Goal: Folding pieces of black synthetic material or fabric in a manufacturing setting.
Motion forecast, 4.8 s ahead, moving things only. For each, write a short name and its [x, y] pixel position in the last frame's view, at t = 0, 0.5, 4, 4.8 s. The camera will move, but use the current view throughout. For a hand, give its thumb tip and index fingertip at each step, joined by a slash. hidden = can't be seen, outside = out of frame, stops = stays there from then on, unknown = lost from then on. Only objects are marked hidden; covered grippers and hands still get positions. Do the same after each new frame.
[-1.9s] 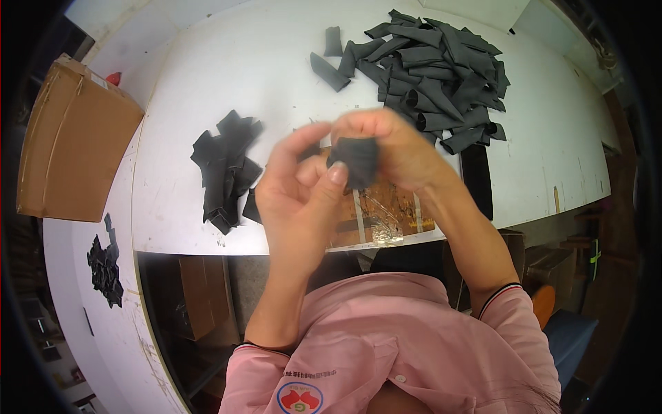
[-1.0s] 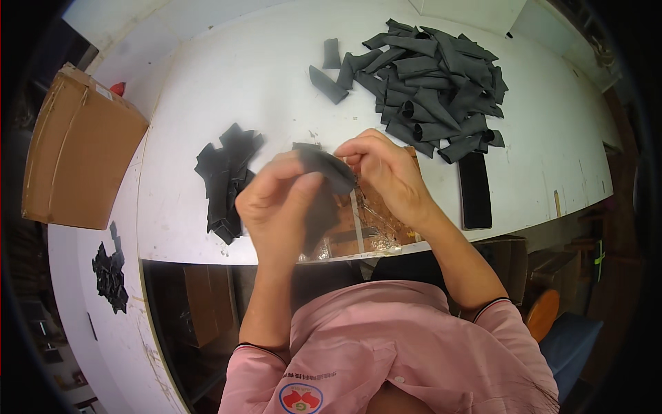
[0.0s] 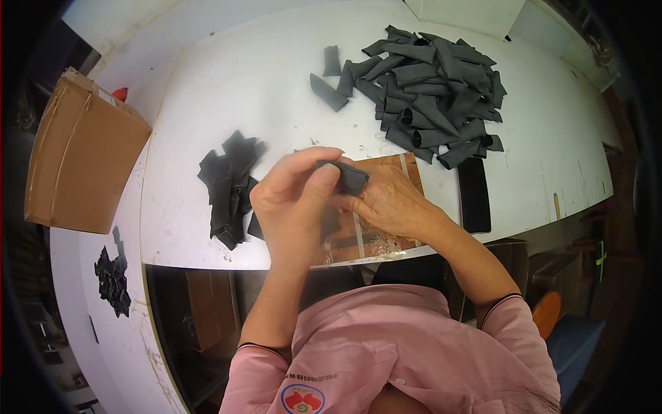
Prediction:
left hand: [337, 172]/[335, 151] [332, 172]/[336, 160] [136, 411]/[114, 393] [123, 408]/[93, 380]

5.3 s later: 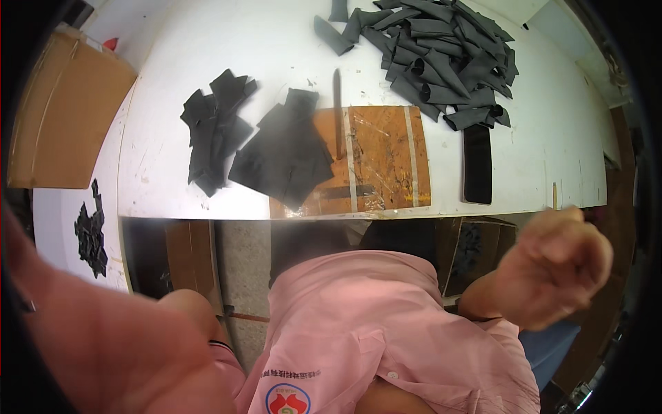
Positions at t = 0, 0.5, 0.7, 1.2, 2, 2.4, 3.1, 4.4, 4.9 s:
black fabric sleeve piece: [291, 147] [291, 147] [297, 136] [297, 131] [305, 130] [317, 159] [381, 235] [373, 235] [374, 239]
right hand: [564, 287]/[593, 231] [394, 198]/[394, 190] [379, 200]/[382, 196] [370, 202]/[374, 202] [369, 206]/[371, 204] [386, 197]/[392, 182] [379, 223]/[380, 222] [373, 223]/[374, 220] [373, 226]/[374, 223]

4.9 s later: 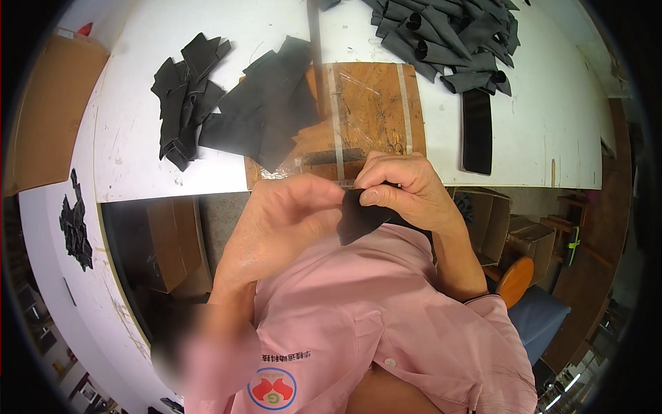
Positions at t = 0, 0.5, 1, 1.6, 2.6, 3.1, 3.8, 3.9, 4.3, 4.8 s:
black fabric sleeve piece: [362, 214] [358, 214] [349, 213] [340, 207] [323, 133] [317, 137] [339, 177] [341, 172] [331, 160] [312, 52]
left hand: [336, 216]/[341, 199] [331, 212]/[339, 197] [318, 209]/[323, 194] [319, 208]/[328, 197] [317, 163]/[310, 148] [303, 154]/[300, 138] [342, 180]/[332, 156] [338, 174]/[327, 157] [307, 138]/[287, 123] [278, 56]/[302, 32]
right hand: [360, 199]/[361, 195] [358, 200]/[360, 195] [349, 201]/[355, 194] [345, 208]/[351, 198] [340, 158]/[341, 152] [337, 147]/[335, 162] [343, 159]/[350, 156] [340, 158]/[353, 149] [341, 128]/[360, 130] [328, 18]/[325, 56]

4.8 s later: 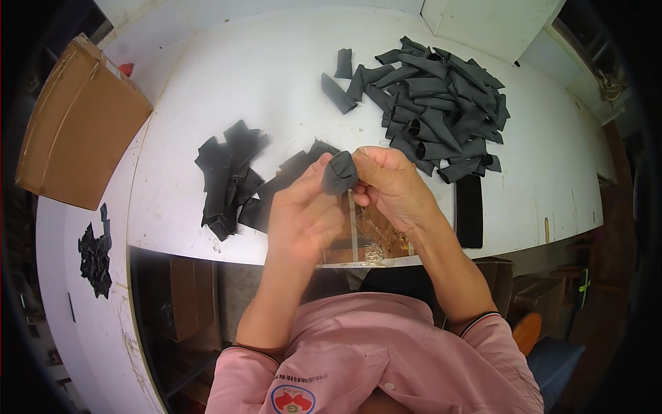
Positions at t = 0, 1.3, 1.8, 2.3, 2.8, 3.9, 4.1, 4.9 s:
black fabric sleeve piece: [339, 173] [331, 178] [320, 175] [349, 174] [345, 183] [320, 189] [330, 141] hidden
black fabric sleeve piece: [281, 184] hidden hidden hidden hidden hidden hidden [285, 170]
left hand: [316, 173]/[333, 158] [316, 186]/[316, 181] [317, 180]/[316, 178] [360, 187]/[356, 176] [352, 188]/[347, 164] [302, 173]/[308, 165] [283, 167]/[289, 159] [275, 183]/[274, 182]
right hand: [350, 148]/[348, 175] [338, 202]/[363, 187] [341, 198]/[353, 186] [339, 204]/[351, 197] [339, 205]/[350, 199] [338, 211]/[360, 205] [343, 194]/[364, 187] [382, 235]/[379, 238]

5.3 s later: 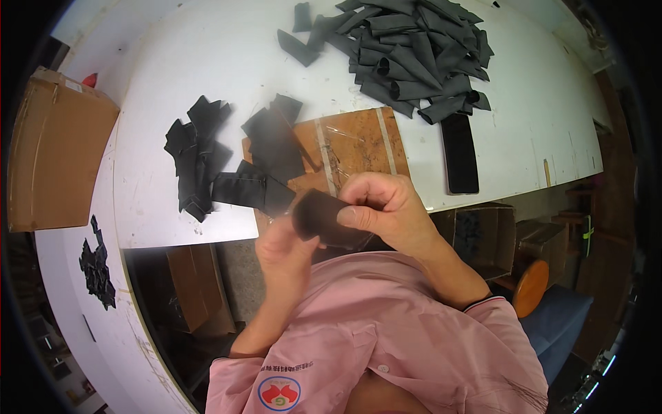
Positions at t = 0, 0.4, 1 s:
black fabric sleeve piece: [329, 219] [347, 234] [359, 246]
left hand: [317, 235]/[311, 219] [293, 205]/[316, 191] [332, 231]/[334, 227]
right hand: [342, 215]/[341, 203] [366, 224]/[368, 219] [360, 235]/[362, 230]

